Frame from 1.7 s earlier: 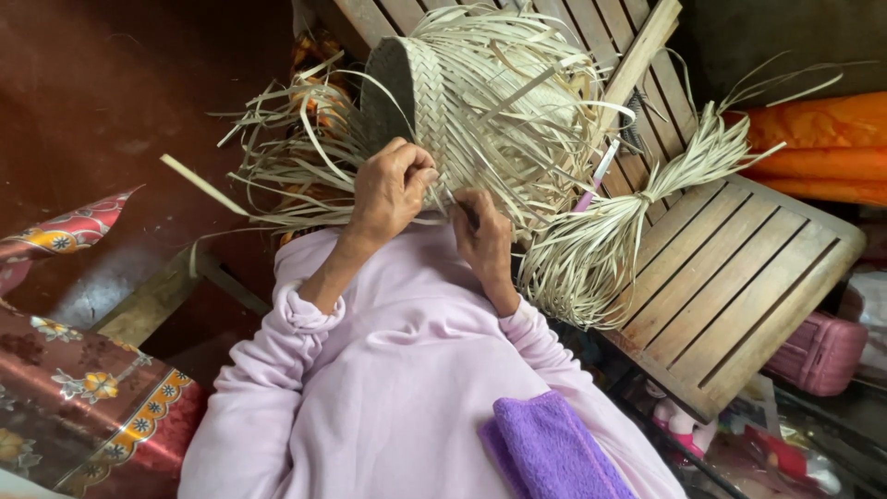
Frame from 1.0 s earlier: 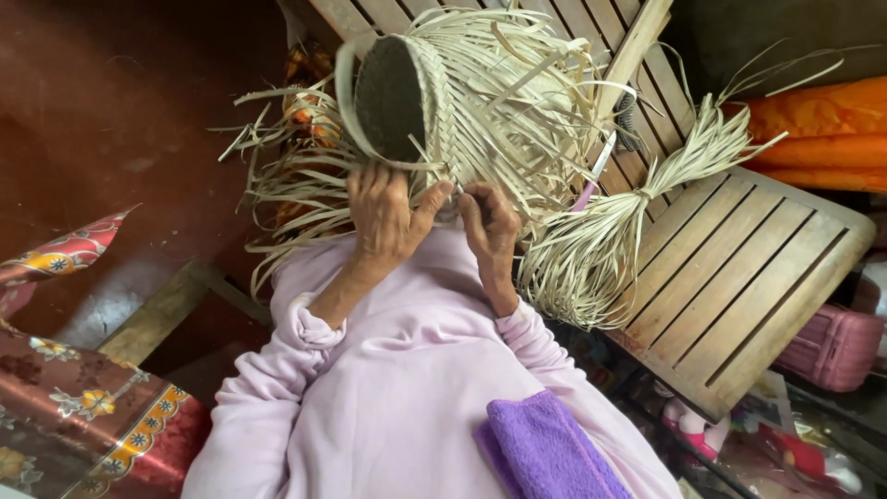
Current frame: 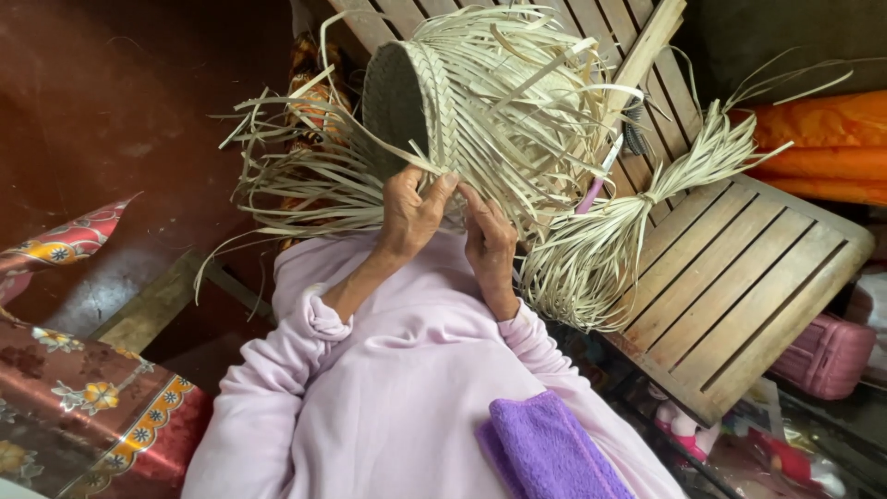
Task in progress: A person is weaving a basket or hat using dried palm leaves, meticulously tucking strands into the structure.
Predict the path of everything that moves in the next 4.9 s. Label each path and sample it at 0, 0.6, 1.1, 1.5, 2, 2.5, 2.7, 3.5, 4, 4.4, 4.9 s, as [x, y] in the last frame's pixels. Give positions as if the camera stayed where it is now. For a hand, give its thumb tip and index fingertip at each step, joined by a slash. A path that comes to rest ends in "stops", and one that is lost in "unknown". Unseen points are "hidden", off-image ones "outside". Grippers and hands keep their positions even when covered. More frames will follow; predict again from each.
partly woven palm leaf basket: [450, 108] [450, 109] [450, 107] [450, 113] [449, 107] [442, 99] [442, 97] [453, 105] [461, 111] [484, 122] [475, 92]
left hand: [451, 171]/[449, 187] [445, 168]/[435, 180] [441, 164]/[434, 177] [444, 171]/[431, 182] [443, 161]/[429, 175] [432, 149]/[420, 166] [425, 137]/[419, 158] [441, 173]/[429, 177] [443, 131]/[439, 138] [457, 151]/[455, 136] [452, 87]/[444, 75]
right hand: [472, 210]/[459, 185] [509, 259]/[496, 230] [584, 263]/[577, 254] [467, 213]/[475, 213] [503, 254]/[509, 267] [515, 266]/[519, 276] [557, 255]/[559, 252] [471, 200]/[470, 196] [539, 206]/[538, 201] [585, 221]/[599, 214] [618, 255]/[630, 231]

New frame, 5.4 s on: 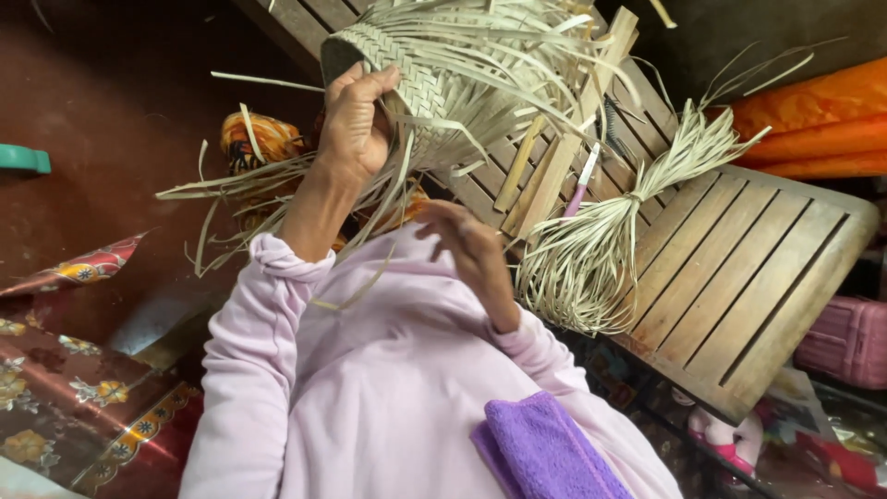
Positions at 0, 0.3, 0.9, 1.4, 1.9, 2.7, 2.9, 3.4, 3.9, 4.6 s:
partly woven palm leaf basket: [423, 83] [415, 60] [376, 30] [357, 37] [326, 35] [372, 44] [382, 42] [371, 30] [362, 33] [383, 37]
left hand: [397, 74]/[360, 64] [399, 50]/[382, 33] [313, 6]/[286, 5] outside outside [317, 15]/outside [331, 16]/outside [330, 17]/outside [287, 18]/outside [306, 29]/outside
right hand: [437, 226]/[420, 207] [391, 223]/[376, 227] [354, 186]/[342, 194] [349, 167]/[353, 207] [367, 183]/[353, 153] [404, 199]/[401, 169] [378, 202]/[359, 165] [348, 215]/[345, 228] [356, 201]/[363, 205] [370, 187]/[368, 191]

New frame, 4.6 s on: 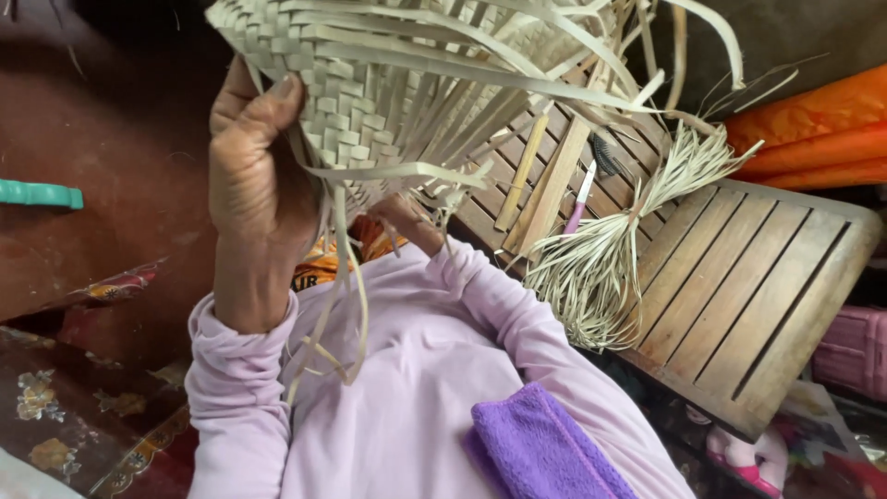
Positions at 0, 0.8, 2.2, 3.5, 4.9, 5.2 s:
partly woven palm leaf basket: [363, 86] [441, 125] [452, 122] [448, 111] [443, 123] [439, 128]
thin metal weaving tool: hidden hidden [558, 202] [534, 186] [527, 200] [521, 204]
left hand: [295, 84]/[282, 33] [423, 162]/[419, 155] [441, 141]/[435, 164] [430, 144]/[438, 143] [167, 252]/[101, 253] [402, 184]/[404, 180]
right hand: [373, 216]/[370, 220] [588, 190]/[586, 180] [496, 181]/[480, 174] [464, 157]/[462, 160] [446, 167]/[448, 173] [444, 172]/[446, 178]

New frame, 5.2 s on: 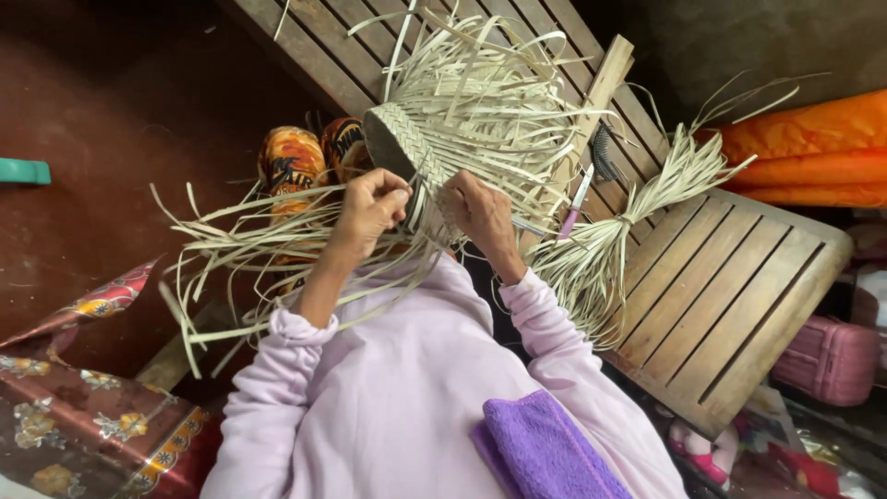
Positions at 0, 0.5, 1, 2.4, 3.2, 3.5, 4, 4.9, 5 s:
partly woven palm leaf basket: [446, 141] [457, 130] [469, 132] [464, 127] [481, 128] stops
left hand: [406, 195]/[408, 191] [425, 178]/[427, 177] [440, 174]/[439, 173] [443, 171]/[443, 169] [460, 172]/[458, 172] stops
right hand: [449, 187]/[451, 193] [466, 183]/[465, 183] [471, 185]/[472, 183] [475, 180]/[476, 180] [487, 182]/[488, 182] stops

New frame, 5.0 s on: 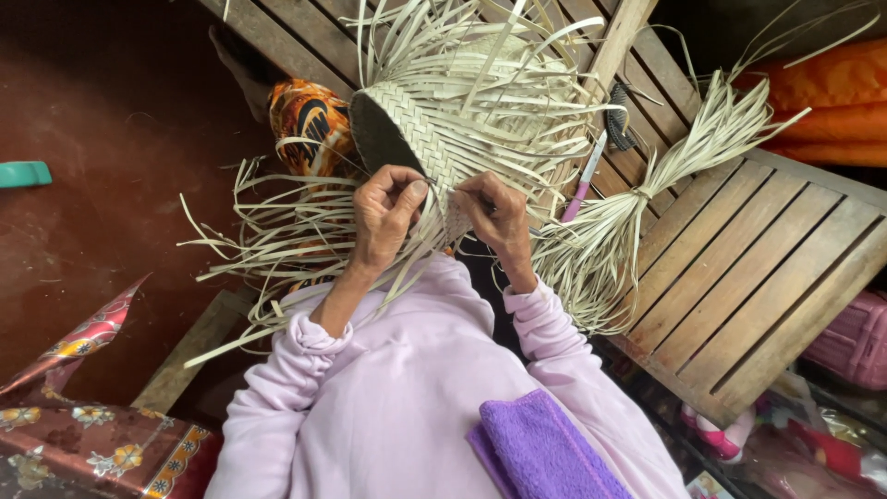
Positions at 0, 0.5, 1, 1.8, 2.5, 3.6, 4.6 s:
thin metal weaving tool: hidden hidden [530, 233] [531, 233] hidden [518, 239] [540, 255]
left hand: [424, 183]/[423, 182] [424, 183]/[423, 183] [423, 183]/[422, 184] [421, 181]/[419, 180] [428, 183]/[420, 183] [420, 166]/[396, 171] [431, 191]/[422, 204]
right hand: [454, 191]/[456, 190] [454, 189]/[455, 189] [457, 194]/[450, 194] [453, 194]/[447, 192] [456, 194]/[448, 194] [443, 202]/[435, 200] [482, 224]/[444, 202]

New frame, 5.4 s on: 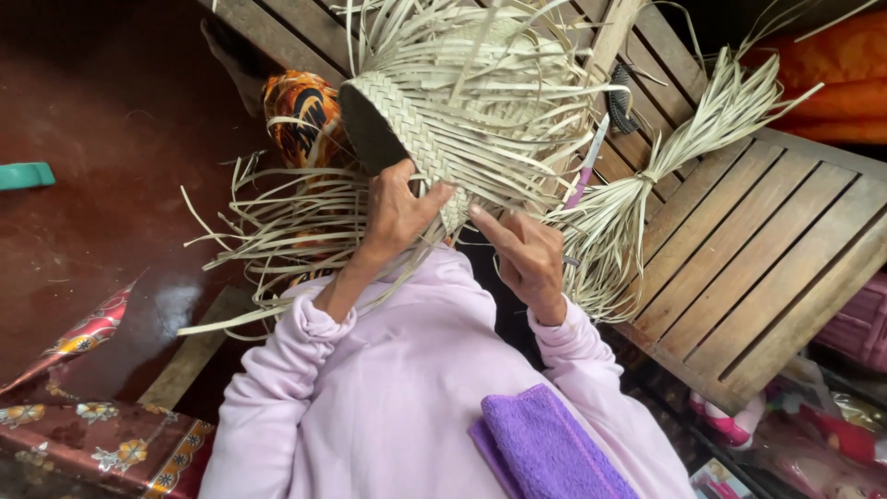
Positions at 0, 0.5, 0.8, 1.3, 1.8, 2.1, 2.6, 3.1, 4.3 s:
partly woven palm leaf basket: [435, 119] [436, 116] [429, 114] [421, 111] stops
thin metal weaving tool: [565, 259] [570, 255] [559, 243] [538, 224] [529, 222] stops
left hand: [446, 182]/[421, 194] [435, 180]/[420, 203] [429, 178]/[415, 202] [430, 174]/[414, 208] [435, 183]/[426, 184] [435, 171]/[428, 186] [443, 219]/[430, 226] [425, 201]/[417, 198] [432, 187]/[435, 163]
right hand: [508, 227]/[470, 215] [500, 213]/[470, 193] [491, 210]/[459, 191] [466, 192]/[449, 182] [448, 183]/[444, 174] [450, 185]/[445, 178] stops

